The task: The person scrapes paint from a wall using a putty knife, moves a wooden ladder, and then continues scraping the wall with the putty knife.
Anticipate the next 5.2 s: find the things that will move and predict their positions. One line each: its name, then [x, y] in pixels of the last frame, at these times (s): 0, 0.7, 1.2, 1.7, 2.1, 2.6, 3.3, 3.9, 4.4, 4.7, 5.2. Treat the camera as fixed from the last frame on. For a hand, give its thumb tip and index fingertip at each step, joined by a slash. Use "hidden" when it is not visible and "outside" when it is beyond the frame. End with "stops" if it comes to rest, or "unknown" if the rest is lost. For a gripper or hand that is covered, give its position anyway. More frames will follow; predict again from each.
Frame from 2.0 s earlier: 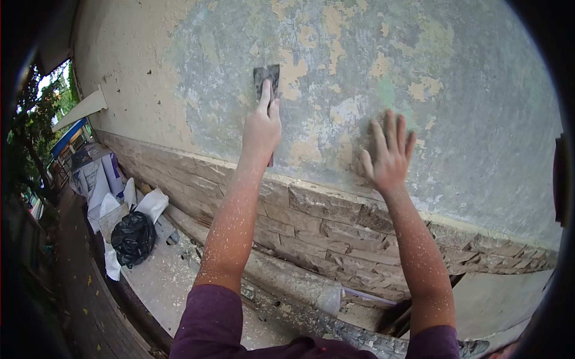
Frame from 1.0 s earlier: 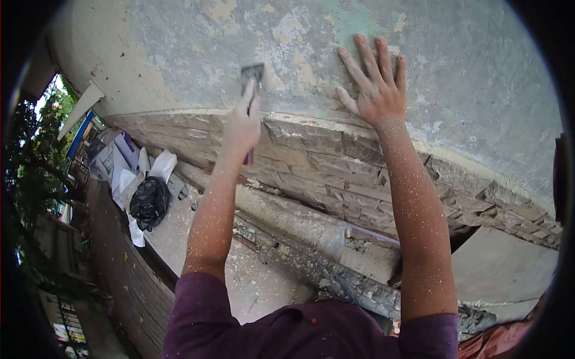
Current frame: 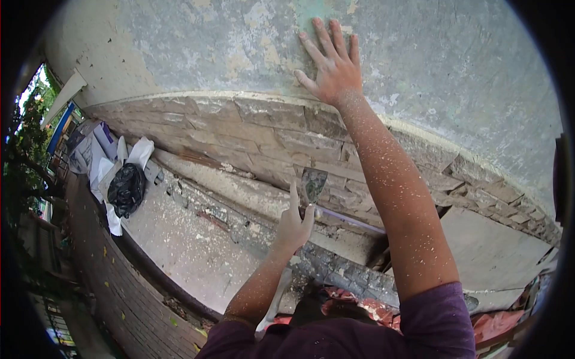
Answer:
metal putty knife with dark red handle: [311, 190] [371, 259] [403, 281] [388, 287] [361, 289] [349, 305] [315, 318] [314, 323] [294, 296] [262, 285] [258, 282]
left hand: [310, 206]/[302, 188] [366, 265]/[364, 258] [272, 309]/[254, 299] [281, 310]/[257, 302] [282, 313]/[257, 302] [236, 281]/[221, 270] [242, 251]/[227, 238] unknown
right hand: [298, 70]/[301, 35] [367, 278]/[367, 269] [393, 297]/[398, 294] [380, 301]/[384, 299] [355, 303]/[360, 301] [342, 317]/[346, 318] [306, 326]/[311, 330] [305, 332]/[310, 334] [290, 310]/[298, 308] [266, 298]/[271, 292] [262, 295]/[268, 289]

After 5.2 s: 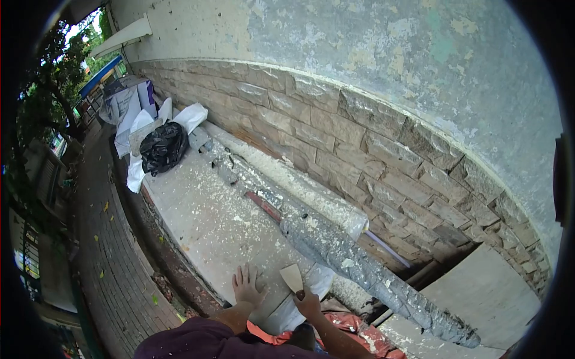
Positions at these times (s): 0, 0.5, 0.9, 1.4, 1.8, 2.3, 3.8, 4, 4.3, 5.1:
metal putty knife with dark red handle: [294, 282] [283, 277] [275, 273] [272, 276] [269, 273] [262, 266] hidden hidden [220, 304] [221, 349]

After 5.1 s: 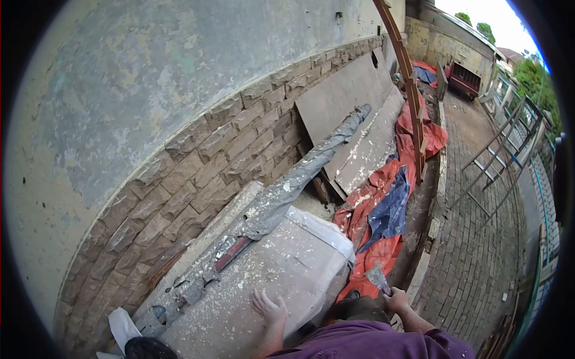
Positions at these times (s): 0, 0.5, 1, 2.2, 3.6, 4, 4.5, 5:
metal putty knife with dark red handle: [380, 282] [424, 271] [427, 262] [430, 176] [414, 109] [385, 89] [378, 77] [381, 68]
left hand: [276, 298]/[259, 292] [323, 265]/[306, 251] [328, 258]/[306, 246] [368, 149]/[360, 150] unknown
right hand: [382, 295]/[389, 294] [425, 283]/[429, 284] [428, 275]/[432, 277] [432, 181]/[435, 184] [417, 113]/[419, 113] [389, 91]/[389, 91] [383, 80]/[383, 80] [387, 69]/[386, 69]

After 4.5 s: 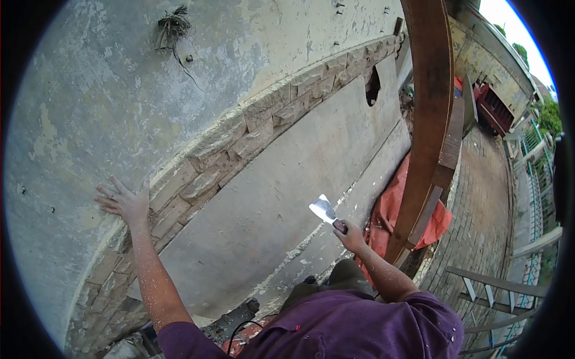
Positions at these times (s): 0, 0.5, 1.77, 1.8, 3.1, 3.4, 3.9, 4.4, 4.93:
metal putty knife with dark red handle: [327, 214] [319, 245] [465, 325] [465, 326] [464, 183] [452, 135] [446, 140] [446, 130] [444, 127]
wooden ladder: [436, 126] [436, 126] [444, 185] [443, 184] [436, 176] [437, 173] [436, 167] [430, 160] [435, 166]
left hand: [145, 180]/[110, 173] [142, 178]/[109, 173] [425, 193]/[399, 186] [425, 192]/[398, 186] [409, 194]/[392, 190] [406, 198]/[390, 194] [406, 201]/[387, 197] [411, 201]/[398, 195] [415, 203]/[407, 208]
right hand: [334, 231]/[339, 223] [336, 256]/[338, 245] [458, 325]/[456, 334] [458, 328]/[455, 336] [460, 191]/[461, 194] [443, 146]/[449, 146] [442, 144]/[440, 133] [439, 150]/[434, 138] [439, 148]/[436, 139]

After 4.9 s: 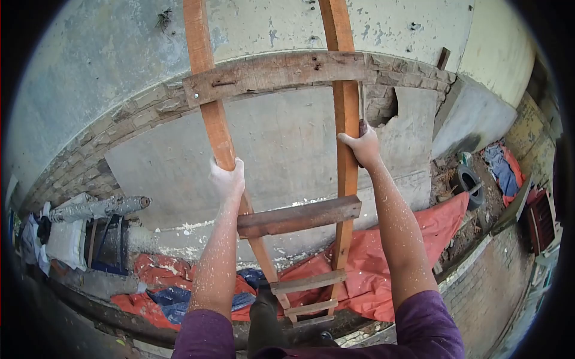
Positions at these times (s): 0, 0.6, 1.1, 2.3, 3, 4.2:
metal putty knife with dark red handle: [363, 112] [365, 139] [365, 115] [365, 113] stops
wooden ladder: [287, 135] [293, 177] [290, 150] [284, 137] stops
left hand: [236, 159]/[221, 157] [236, 157]/[218, 159] [236, 157]/[220, 160] [213, 140]/[185, 134] unknown

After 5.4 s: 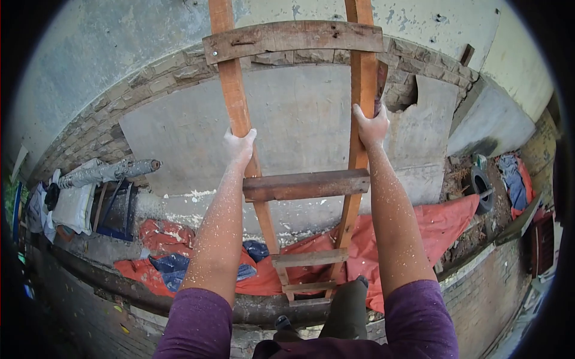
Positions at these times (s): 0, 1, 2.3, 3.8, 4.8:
metal putty knife with dark red handle: [381, 88] [378, 85] [449, 139] hidden hidden
wooden ladder: [301, 108] [298, 94] [309, 130] outside hidden
left hand: [253, 132]/[243, 130] [252, 127]/[242, 124] [230, 198]/[217, 185] outside unknown
right hand: [355, 107]/[369, 107] [356, 108]/[365, 106] [403, 172]/[418, 157] outside/[451, 355] unknown

